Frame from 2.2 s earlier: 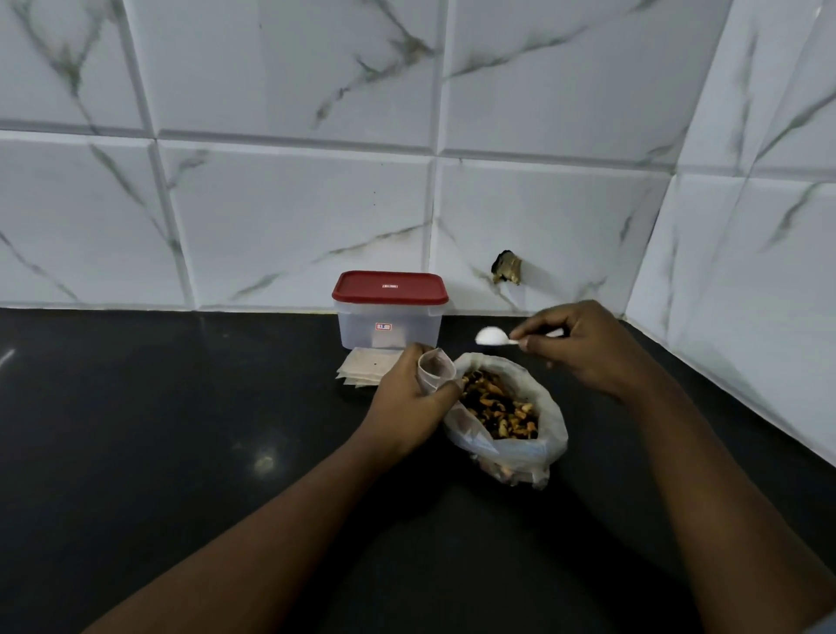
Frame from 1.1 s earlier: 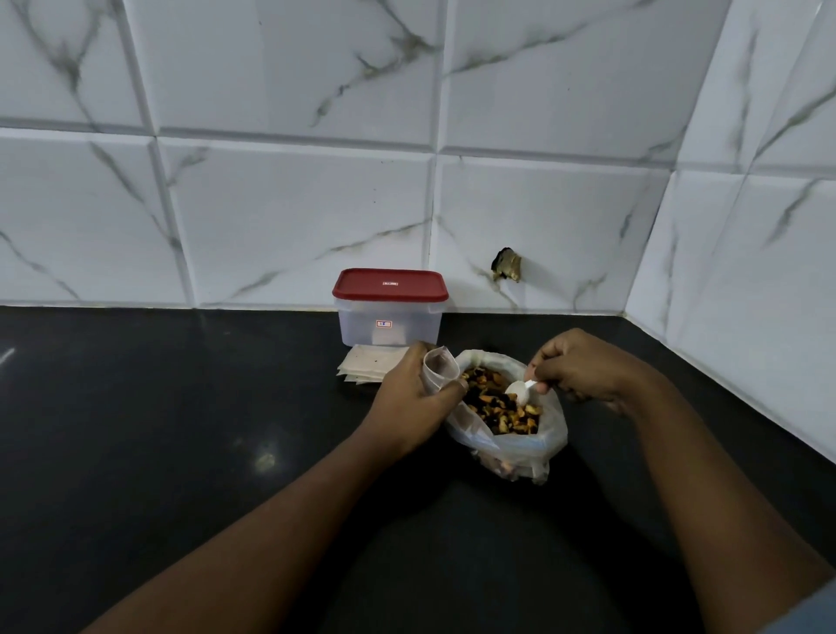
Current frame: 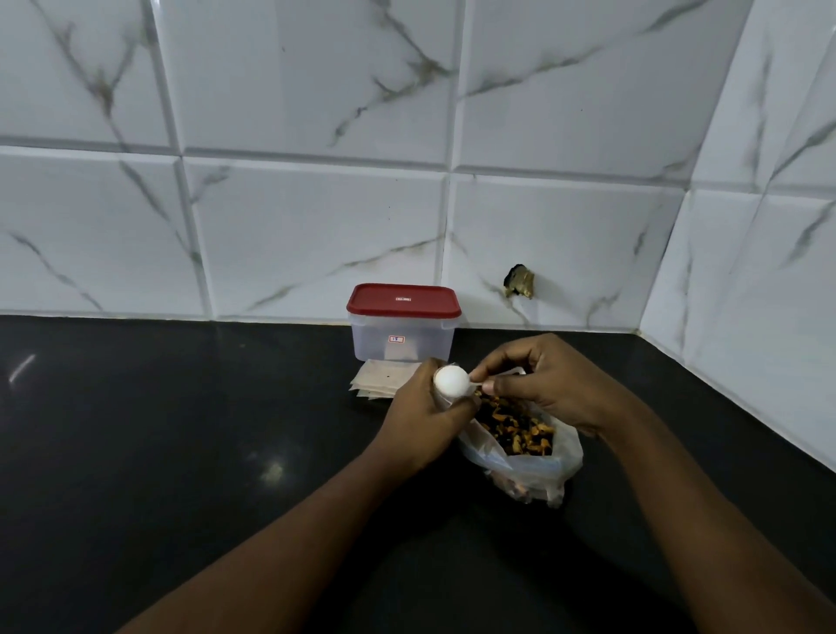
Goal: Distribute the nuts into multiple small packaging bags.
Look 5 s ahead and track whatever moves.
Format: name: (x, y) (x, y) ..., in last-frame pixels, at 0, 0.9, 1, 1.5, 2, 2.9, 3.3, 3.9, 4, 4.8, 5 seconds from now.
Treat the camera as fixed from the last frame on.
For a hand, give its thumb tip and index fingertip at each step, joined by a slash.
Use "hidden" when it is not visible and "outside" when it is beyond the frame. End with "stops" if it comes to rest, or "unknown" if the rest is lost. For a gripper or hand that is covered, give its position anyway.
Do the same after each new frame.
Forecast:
small white plastic scoop: (456, 382) (522, 399) (526, 400) (522, 397) (484, 362) (537, 392) (534, 407) (533, 393) (534, 385) (483, 355) (517, 382)
right hand: (485, 386)/(475, 379) (547, 393)/(537, 403) (544, 391)/(537, 401) (544, 386)/(536, 395) (514, 364)/(504, 362) (558, 383)/(547, 387) (542, 394)/(534, 401) (555, 380)/(545, 387) (556, 374)/(546, 381) (510, 365)/(501, 353) (540, 378)/(529, 374)

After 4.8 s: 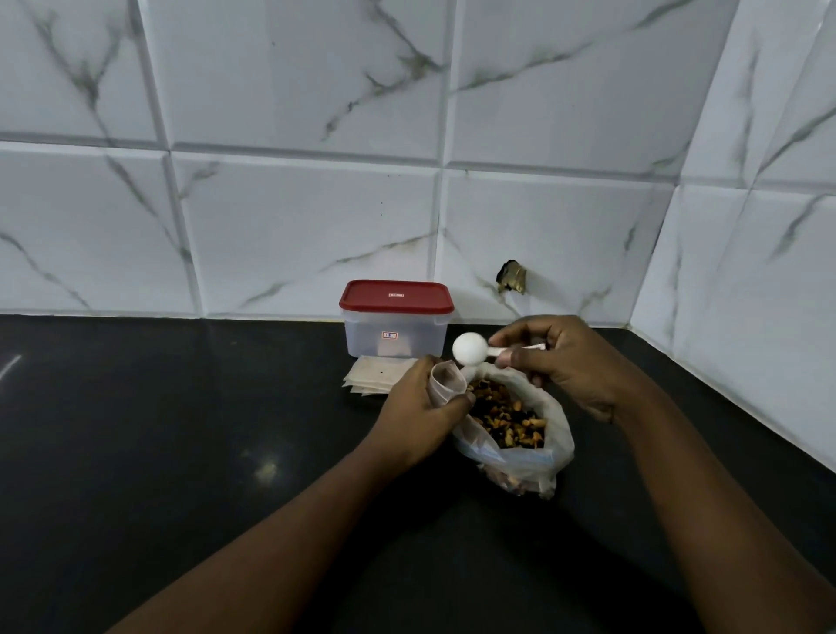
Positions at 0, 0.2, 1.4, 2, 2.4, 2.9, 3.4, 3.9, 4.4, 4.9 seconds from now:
small white plastic scoop: (475, 349) (509, 376) (514, 383) (509, 390) (516, 392) (481, 357) (474, 345) (504, 384) (495, 378) (503, 375)
right hand: (502, 359)/(493, 347) (532, 372)/(520, 368) (527, 386)/(527, 399) (524, 391)/(530, 405) (531, 384)/(530, 399) (501, 356)/(496, 373) (497, 359)/(486, 344) (520, 383)/(515, 391) (511, 379)/(506, 389) (517, 376)/(517, 392)

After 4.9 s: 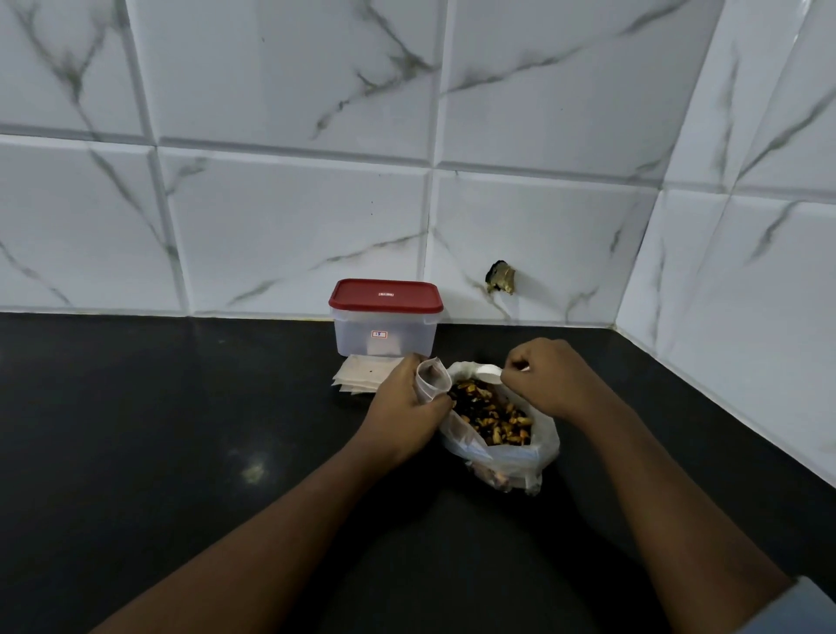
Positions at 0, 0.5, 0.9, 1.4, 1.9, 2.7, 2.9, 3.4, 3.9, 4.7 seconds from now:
small white plastic scoop: (491, 374) (489, 389) (504, 391) (482, 360) (484, 353) (502, 391) (506, 384) (439, 369) (488, 371) (501, 391)
right hand: (505, 375)/(505, 391) (504, 387)/(510, 406) (517, 383)/(521, 395) (501, 358)/(495, 375) (503, 357)/(492, 351) (517, 385)/(522, 401) (522, 379)/(521, 393) (463, 372)/(455, 372) (507, 371)/(493, 366) (517, 382)/(525, 399)

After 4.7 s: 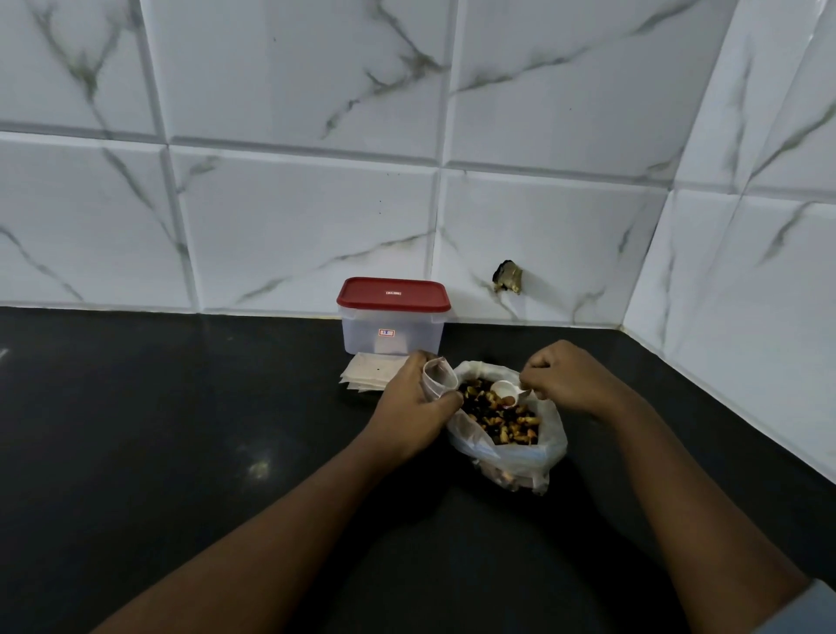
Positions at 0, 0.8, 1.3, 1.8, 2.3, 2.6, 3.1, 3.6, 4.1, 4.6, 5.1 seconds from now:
small white plastic scoop: (508, 391) (498, 365) (457, 363) (499, 394) (489, 400) (505, 377) (504, 372) (520, 389) (526, 390) (526, 394) (476, 360)
right hand: (525, 382)/(532, 399) (517, 360)/(513, 375) (482, 367)/(470, 351) (520, 390)/(507, 386) (512, 390)/(497, 390) (524, 366)/(513, 366) (519, 375)/(512, 370) (528, 383)/(528, 392) (539, 374)/(546, 393) (541, 383)/(547, 394) (496, 357)/(493, 371)

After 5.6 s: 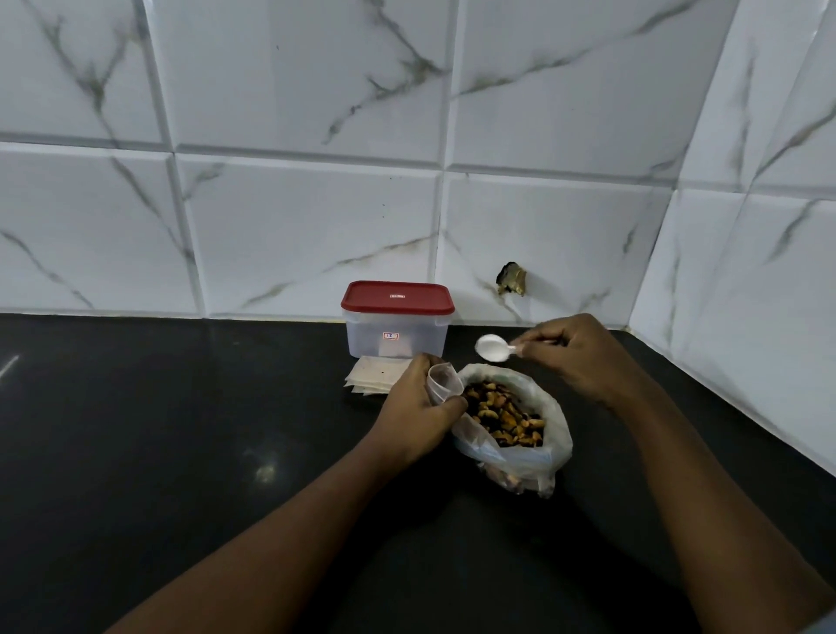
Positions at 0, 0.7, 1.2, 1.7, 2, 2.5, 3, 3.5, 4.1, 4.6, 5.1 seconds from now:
small white plastic scoop: (496, 348) (520, 398) (510, 368) (461, 358) (516, 379) (514, 394) (512, 383) (455, 376) (501, 387) (506, 391) (518, 399)
right hand: (516, 348)/(507, 348) (533, 390)/(534, 405) (529, 364)/(529, 376) (488, 365)/(475, 353) (530, 379)/(522, 383) (527, 391)/(526, 403) (530, 379)/(526, 392) (481, 383)/(470, 377) (519, 395)/(513, 399) (520, 397)/(515, 399) (530, 390)/(542, 407)

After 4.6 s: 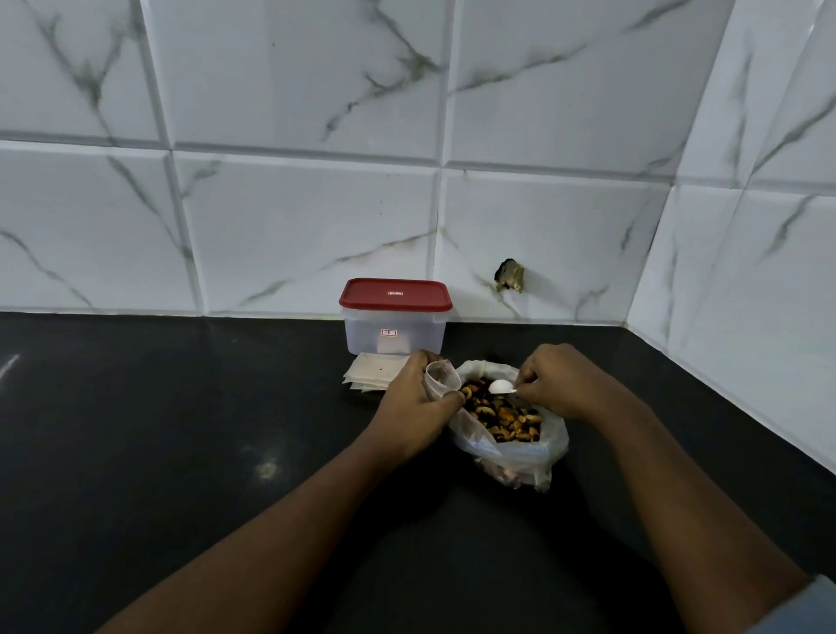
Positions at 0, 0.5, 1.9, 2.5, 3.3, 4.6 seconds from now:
small white plastic scoop: (503, 387) (515, 394) (480, 342) (495, 381) (510, 392) (481, 350)
right hand: (517, 393)/(512, 395) (527, 386)/(539, 403) (503, 342)/(494, 333) (511, 379)/(502, 380) (520, 387)/(521, 397) (502, 349)/(505, 358)

